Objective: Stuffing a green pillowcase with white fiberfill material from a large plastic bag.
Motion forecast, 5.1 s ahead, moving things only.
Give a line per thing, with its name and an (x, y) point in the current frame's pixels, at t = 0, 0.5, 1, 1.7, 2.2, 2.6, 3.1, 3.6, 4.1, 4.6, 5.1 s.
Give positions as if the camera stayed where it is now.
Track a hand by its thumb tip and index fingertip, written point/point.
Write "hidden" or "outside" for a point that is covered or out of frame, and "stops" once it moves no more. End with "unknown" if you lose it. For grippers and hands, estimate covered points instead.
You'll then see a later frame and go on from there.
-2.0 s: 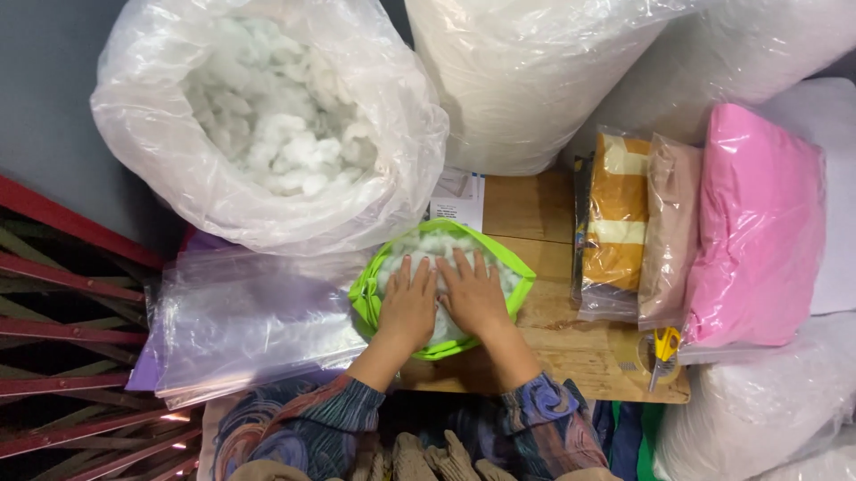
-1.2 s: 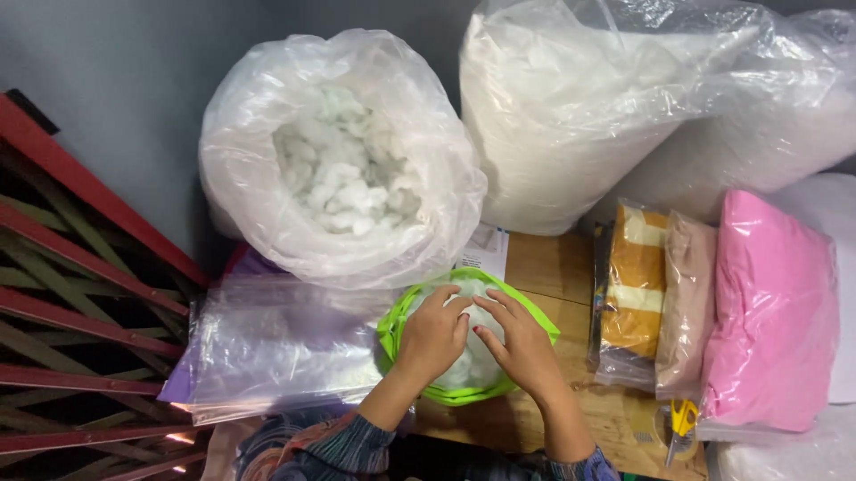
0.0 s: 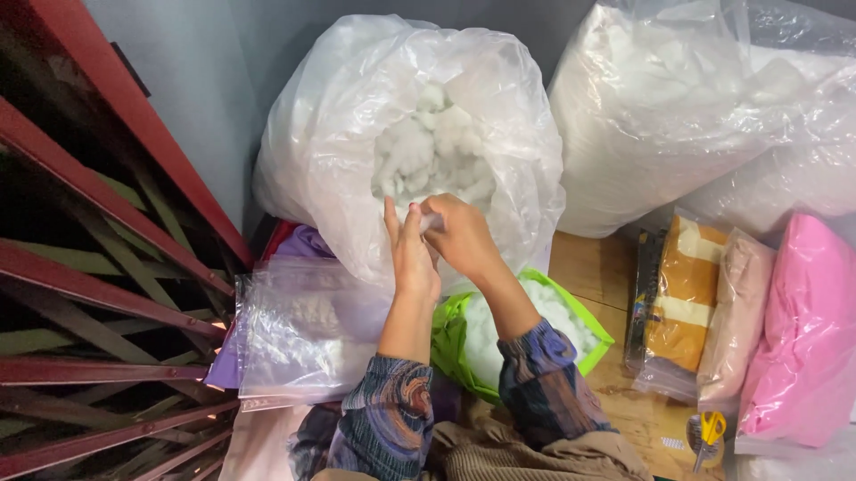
clump of white fiberfill: (429, 222) (523, 299) (571, 324) (570, 315) (568, 325) (557, 321) (590, 320) (507, 343) (516, 333) (563, 334) (519, 321)
left hand: (416, 200)/(384, 193) (509, 289)/(509, 261) (567, 333)/(562, 314) (557, 292)/(555, 306) (537, 283)/(542, 305) (550, 331)/(551, 315) (530, 309)/(532, 294) (524, 299)/(532, 291) (516, 295)/(521, 285) (535, 311)/(537, 300) (511, 378)/(511, 338)
right hand: (416, 233)/(419, 212) (524, 311)/(522, 295) (583, 321)/(582, 312) (620, 319)/(600, 324) (611, 328)/(612, 322) (574, 339)/(573, 309) (620, 328)/(626, 321) (502, 373)/(502, 350) (541, 363)/(551, 339) (602, 339)/(600, 321) (529, 345)/(524, 330)

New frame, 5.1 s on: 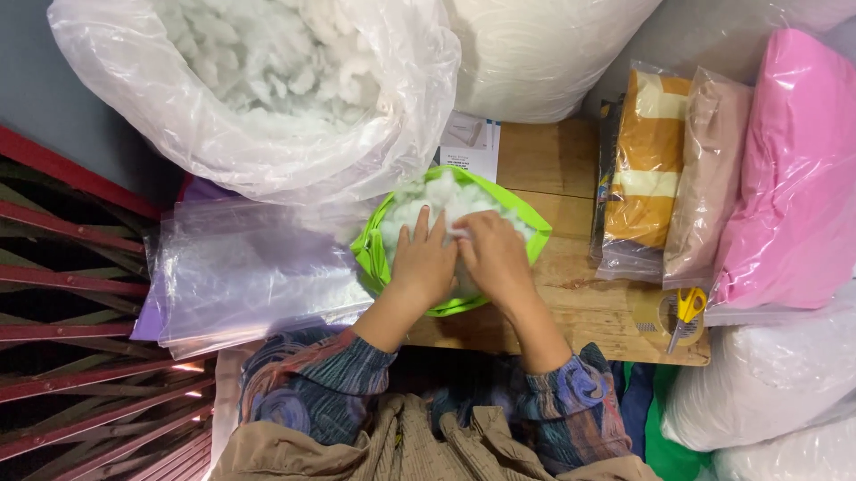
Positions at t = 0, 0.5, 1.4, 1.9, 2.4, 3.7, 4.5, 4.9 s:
clump of white fiberfill: (452, 220) (455, 243) hidden hidden hidden hidden hidden hidden
left hand: (452, 281)/(452, 242) (447, 289)/(441, 262) (333, 249)/(330, 240) (346, 239)/(355, 235) (393, 244)/(392, 237) (427, 252)/(426, 249) (444, 268)/(451, 227) (456, 259)/(459, 224)
right hand: (462, 243)/(456, 228) (468, 239)/(474, 227) (488, 458)/(465, 416) unknown

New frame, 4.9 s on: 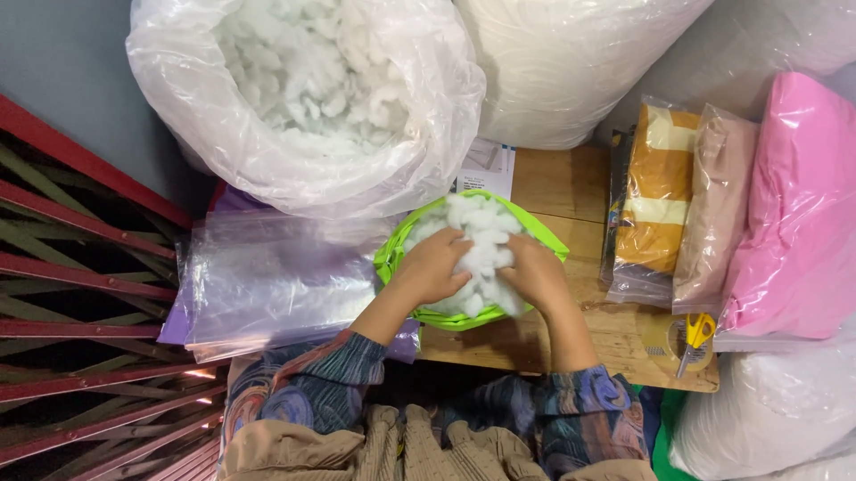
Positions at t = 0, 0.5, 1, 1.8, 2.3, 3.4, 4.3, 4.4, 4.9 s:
green pillowcase: (469, 261) (469, 261) (469, 261) (469, 261) (469, 261) (469, 255) (452, 260) stops
left hand: (466, 278)/(469, 245) (457, 263)/(461, 214) (461, 267)/(463, 240) (427, 266)/(432, 240) (455, 283)/(452, 243) (401, 239)/(402, 224) (425, 256)/(415, 252) (457, 268)/(444, 265) (447, 293)/(445, 263)
right hand: (504, 271)/(499, 247) (505, 298)/(472, 256) (500, 261)/(479, 224) (472, 256)/(484, 248) (485, 271)/(480, 227) (443, 266)/(456, 218) (460, 229)/(455, 215) (453, 219)/(444, 203) (450, 281)/(450, 234)

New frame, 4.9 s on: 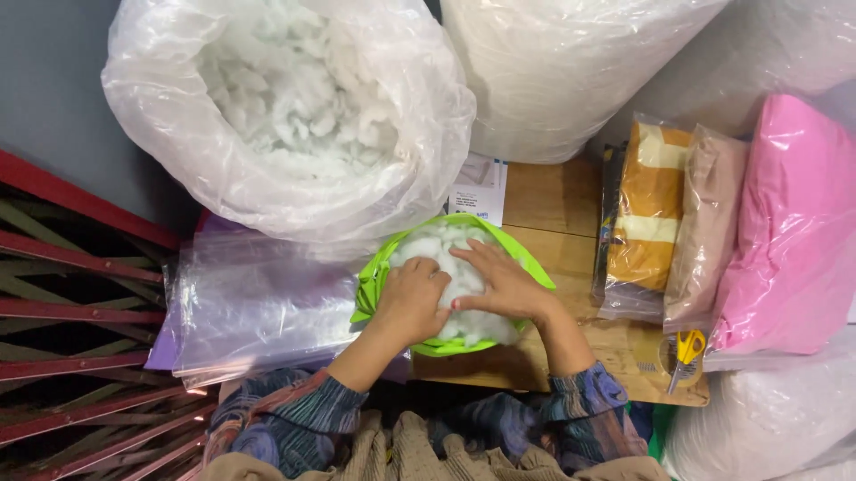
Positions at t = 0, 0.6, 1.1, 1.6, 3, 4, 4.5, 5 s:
left hand: (447, 313)/(445, 282) (418, 313)/(424, 274) (480, 280)/(472, 230) (473, 288)/(465, 249) (449, 279)/(442, 256) (316, 101)/(301, 94) (262, 104)/(287, 125) (344, 103)/(360, 108)
right hand: (450, 304)/(450, 253) (493, 292)/(468, 260) (512, 315)/(517, 278) (514, 287)/(512, 275) (478, 300)/(478, 264) (324, 128)/(318, 93) (282, 114)/(291, 67) (376, 125)/(332, 77)

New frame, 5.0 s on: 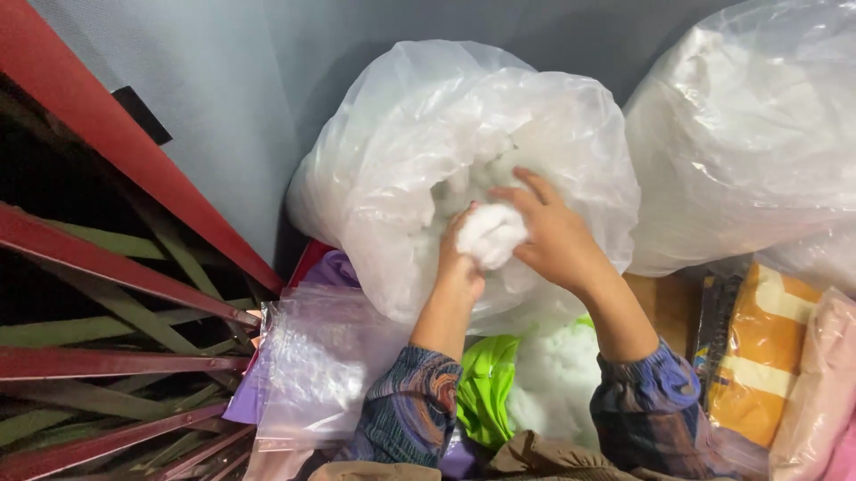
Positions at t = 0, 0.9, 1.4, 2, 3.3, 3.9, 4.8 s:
clump of white fiberfill: (491, 234) (525, 315) (571, 358) (577, 368) (577, 388) (596, 388) (586, 377)
left hand: (475, 203)/(486, 209) (502, 317)/(510, 317) (556, 364)/(553, 334) (575, 380)/(570, 334) (556, 380)/(553, 350) (550, 378)/(546, 344) (549, 353)/(547, 336)
right hand: (522, 247)/(491, 191) (548, 365)/(569, 310) (598, 399)/(615, 354) (589, 383)/(593, 373) (604, 420)/(615, 371) (679, 403)/(685, 370) (619, 404)/(627, 373)

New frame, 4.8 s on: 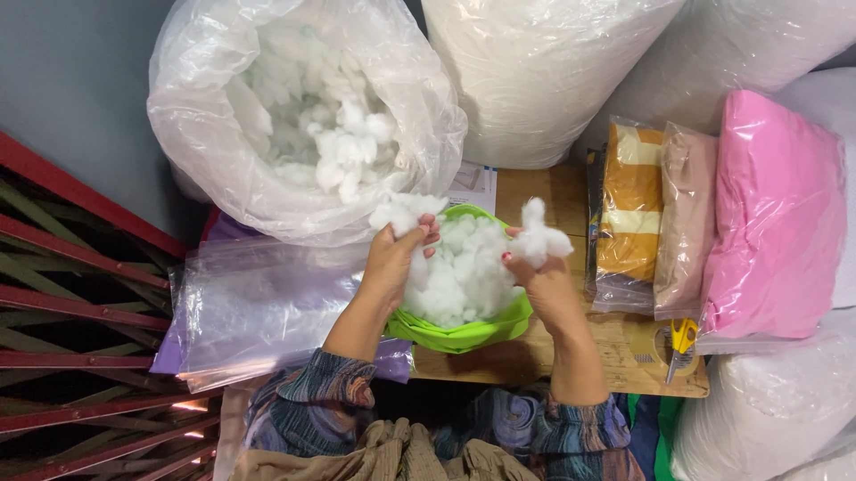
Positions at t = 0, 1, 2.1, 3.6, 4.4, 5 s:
clump of white fiberfill: (471, 243) (425, 258) (457, 248) (459, 245) (458, 260) (455, 266)
left hand: (428, 227)/(430, 217) (430, 220)/(440, 225) (432, 240)/(419, 207) (437, 259)/(445, 213) (415, 244)/(414, 245) (397, 259)/(393, 247)
right hand: (503, 258)/(511, 232) (448, 252)/(446, 237) (485, 262)/(484, 247) (463, 264)/(467, 219) (443, 292)/(435, 252) (424, 306)/(412, 264)

